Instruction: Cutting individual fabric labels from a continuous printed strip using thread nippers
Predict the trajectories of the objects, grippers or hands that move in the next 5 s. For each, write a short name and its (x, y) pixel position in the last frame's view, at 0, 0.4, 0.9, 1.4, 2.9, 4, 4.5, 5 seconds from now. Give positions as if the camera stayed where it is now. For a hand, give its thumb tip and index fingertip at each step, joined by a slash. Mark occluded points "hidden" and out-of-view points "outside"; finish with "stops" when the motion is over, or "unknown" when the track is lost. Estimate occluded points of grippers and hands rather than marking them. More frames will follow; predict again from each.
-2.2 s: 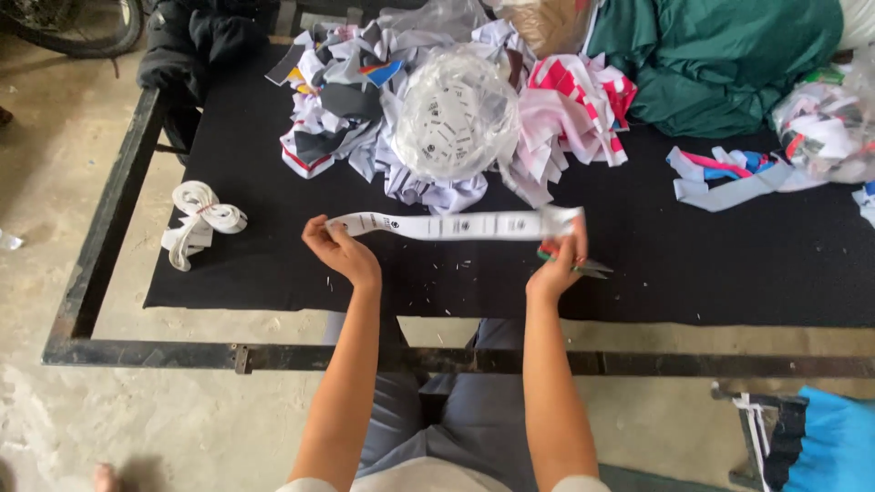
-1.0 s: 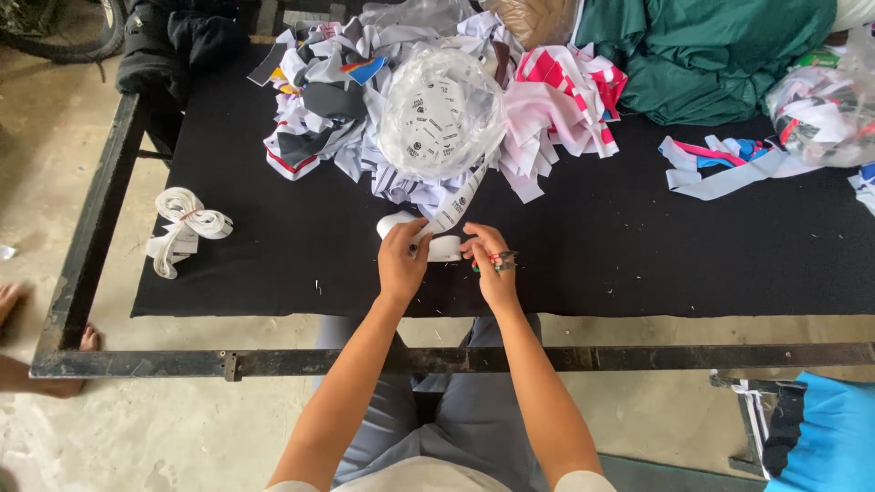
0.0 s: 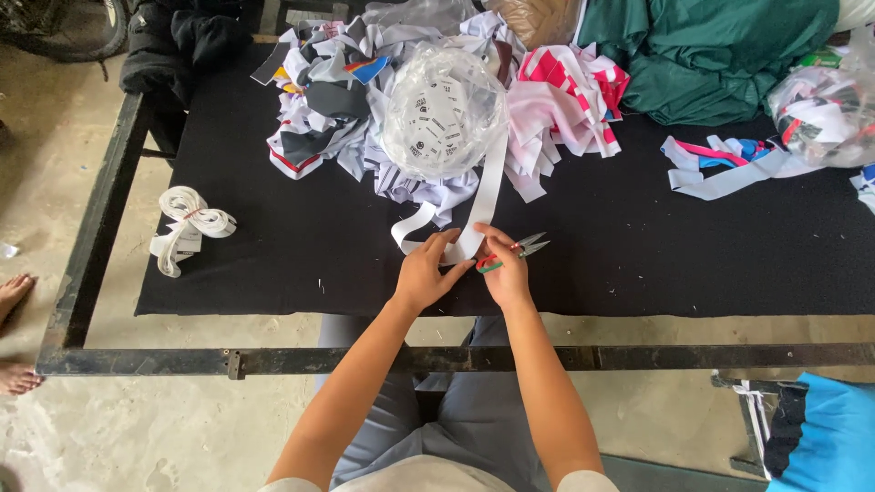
white printed label strip: (462, 246) (459, 237) (454, 241) (446, 239) (470, 231) (465, 232) (475, 230) (464, 221)
red and green thread nippers: (514, 253) (508, 255) (499, 258) (490, 264) (506, 260) (485, 266) (521, 257) (504, 258)
left hand: (470, 263)/(457, 233) (456, 252)/(452, 235) (462, 259)/(459, 250) (453, 243)/(449, 263) (440, 242)/(433, 220) (445, 242)/(438, 216) (444, 248)/(436, 224) (417, 226)/(406, 206)
right hand: (487, 238)/(478, 223) (486, 239)/(485, 212) (475, 244)/(469, 220) (462, 252)/(454, 226) (486, 239)/(492, 209) (464, 251)/(464, 219) (506, 233)/(510, 202) (484, 240)/(489, 208)

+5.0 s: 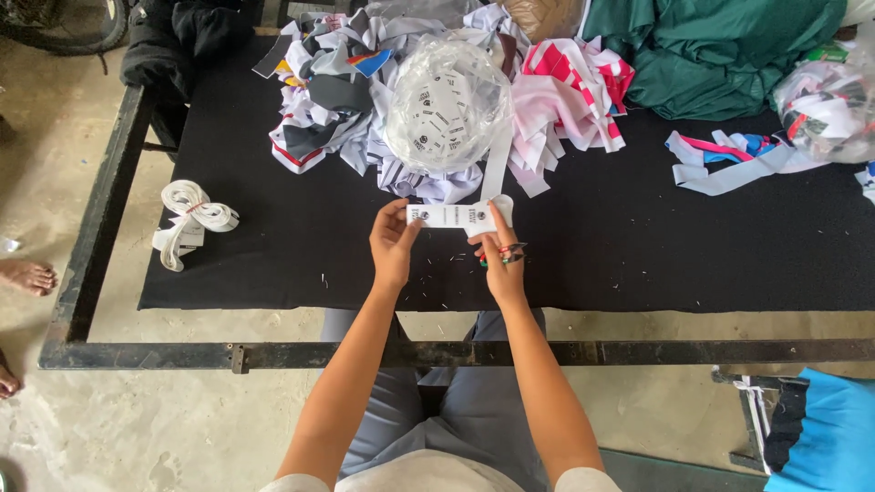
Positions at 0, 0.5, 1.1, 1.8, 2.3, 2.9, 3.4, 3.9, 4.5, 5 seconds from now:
white printed label strip: (468, 216) (452, 205) (450, 229) (459, 225) stops
red and green thread nippers: (507, 253) (467, 260) (477, 250) (463, 232) stops
left hand: (420, 221)/(409, 201) (379, 208)/(378, 202) (384, 207)/(379, 208) (442, 234)/(441, 231) stops
right hand: (488, 235)/(492, 203) (460, 251)/(453, 223) (463, 244)/(466, 237) (470, 239)/(465, 232) (465, 241)/(463, 240) stops

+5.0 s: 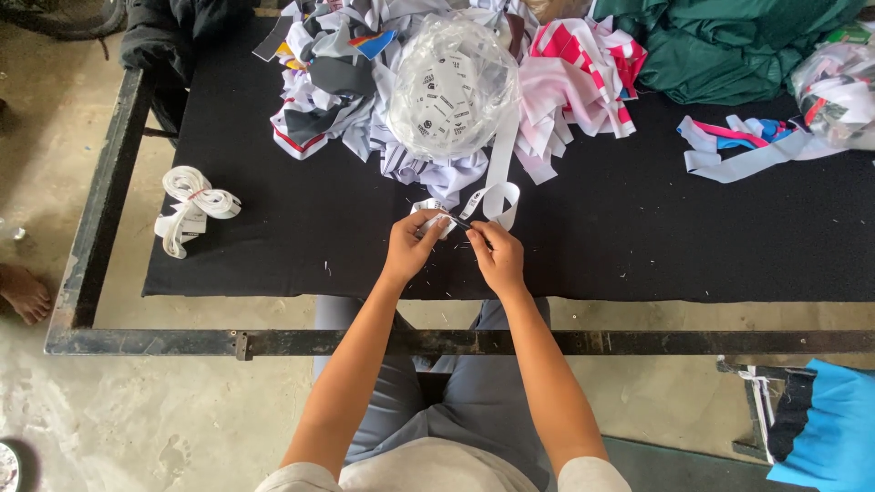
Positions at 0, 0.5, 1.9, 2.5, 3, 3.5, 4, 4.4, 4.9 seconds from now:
red and green thread nippers: (462, 223) (462, 223) (462, 221) (462, 224) (462, 224) (474, 235) (478, 241) (480, 239) (471, 241)
left hand: (447, 218)/(451, 219) (445, 220)/(450, 219) (445, 218)/(450, 220) (447, 221)/(452, 221) (448, 219)/(453, 221) (462, 228)/(465, 228) (464, 235)/(465, 232) (469, 239)/(473, 234) (444, 215)/(446, 214)
right hand: (469, 230)/(469, 229) (468, 230)/(467, 230) (473, 230)/(470, 229) (467, 231)/(467, 230) (467, 231)/(467, 231) (460, 236)/(467, 227) (465, 241)/(462, 238) (461, 242)/(459, 222) (457, 246)/(458, 226)

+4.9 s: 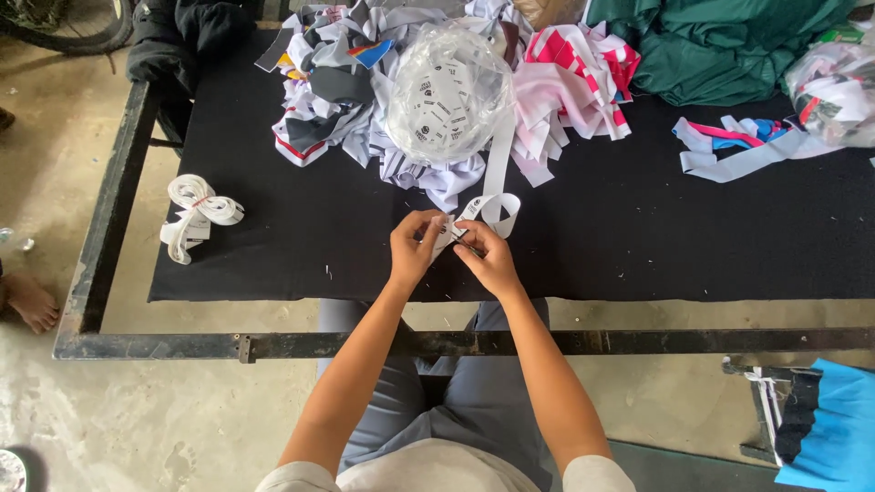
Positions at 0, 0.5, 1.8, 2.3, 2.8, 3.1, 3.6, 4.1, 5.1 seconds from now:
white printed label strip: (461, 221) (467, 219) (467, 222) (460, 222) (436, 240) (441, 232) (448, 239) (458, 234) (442, 211)
red and green thread nippers: (469, 243) (472, 244) (473, 246) (471, 251) (474, 247) (508, 232) (454, 279) (438, 302) (463, 256)
left hand: (442, 217)/(444, 216) (458, 235)/(458, 234) (464, 234)/(463, 228) (447, 222)/(445, 218) (355, 203)/(356, 203) (325, 213)/(325, 215) (451, 223)/(453, 220) (457, 234)/(466, 228) (426, 209)/(422, 207)
right hand: (455, 248)/(456, 228) (458, 243)/(457, 231) (456, 251)/(459, 214) (448, 258)/(451, 230) (452, 252)/(453, 232) (496, 221)/(504, 222) (449, 260)/(445, 260) (430, 285)/(427, 271) (455, 246)/(449, 217)

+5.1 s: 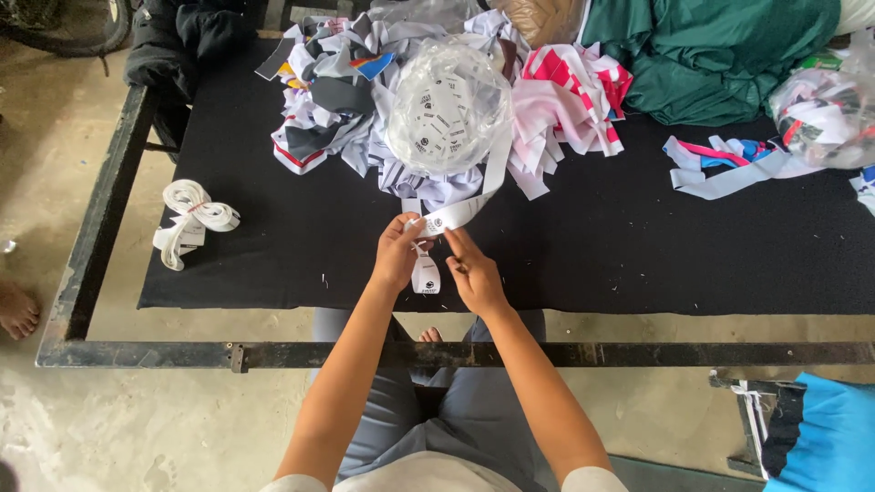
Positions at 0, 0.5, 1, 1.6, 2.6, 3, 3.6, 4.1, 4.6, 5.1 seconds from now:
white printed label strip: (440, 223) (461, 236) (471, 223) (460, 220) (493, 226) (487, 228) (476, 229) (478, 228) (481, 232) (485, 223)
red and green thread nippers: (461, 268) hidden hidden (450, 275) (537, 249) (511, 250) (462, 263) (460, 261) (466, 262) (528, 249)
left hand: (424, 221)/(420, 218) (456, 252)/(453, 237) (439, 238)/(440, 227) (432, 232)/(427, 214) (434, 236)/(430, 222) (437, 235)/(436, 226) (443, 240)/(441, 226) (449, 245)/(441, 232) (455, 252)/(457, 249) (438, 233)/(436, 237)
right hand: (453, 258)/(447, 229) (485, 236)/(477, 222) (516, 231)/(524, 221) (444, 272)/(436, 237) (532, 235)/(552, 216) (510, 242)/(524, 217) (455, 255)/(453, 225) (452, 256)/(448, 227) (453, 253)/(445, 228) (521, 235)/(525, 207)

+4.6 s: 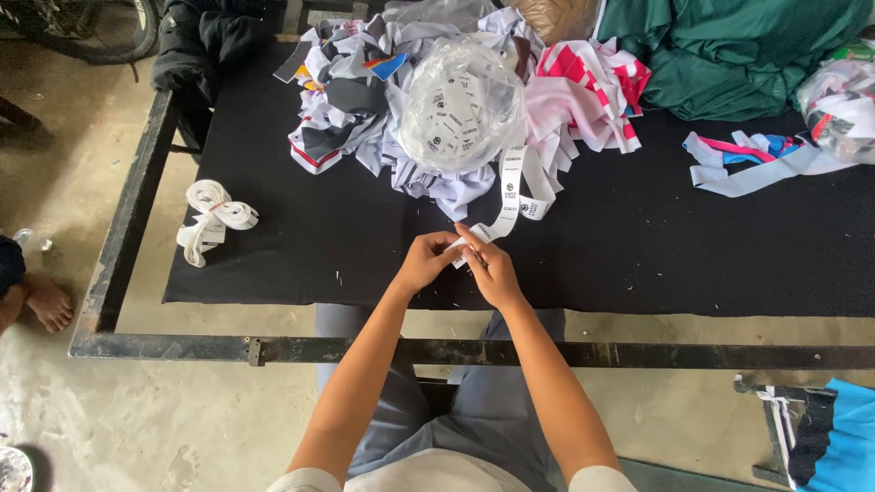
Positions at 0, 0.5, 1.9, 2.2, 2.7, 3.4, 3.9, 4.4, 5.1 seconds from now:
white printed label strip: (492, 230) (497, 220) (493, 218) (495, 218) (496, 218) (499, 224) (486, 225) (504, 256) (449, 239)
red and green thread nippers: (477, 260) (540, 247) (510, 257) (490, 255) (498, 264) (488, 259) (489, 250) (601, 254) (498, 247)
left hand: (467, 249)/(469, 247) (449, 231)/(448, 234) (434, 219)/(432, 218) (460, 246)/(469, 241) (461, 258)/(471, 248) (472, 254)/(461, 212) (459, 244)/(448, 202) (441, 278)/(469, 233) (371, 207)/(341, 195)
right hand: (464, 250)/(457, 226) (533, 233)/(537, 204) (502, 237)/(508, 210) (478, 247)/(479, 216) (497, 235)/(477, 222) (474, 250)/(472, 221) (469, 249)/(458, 230) (589, 239)/(590, 222) (482, 244)/(496, 249)

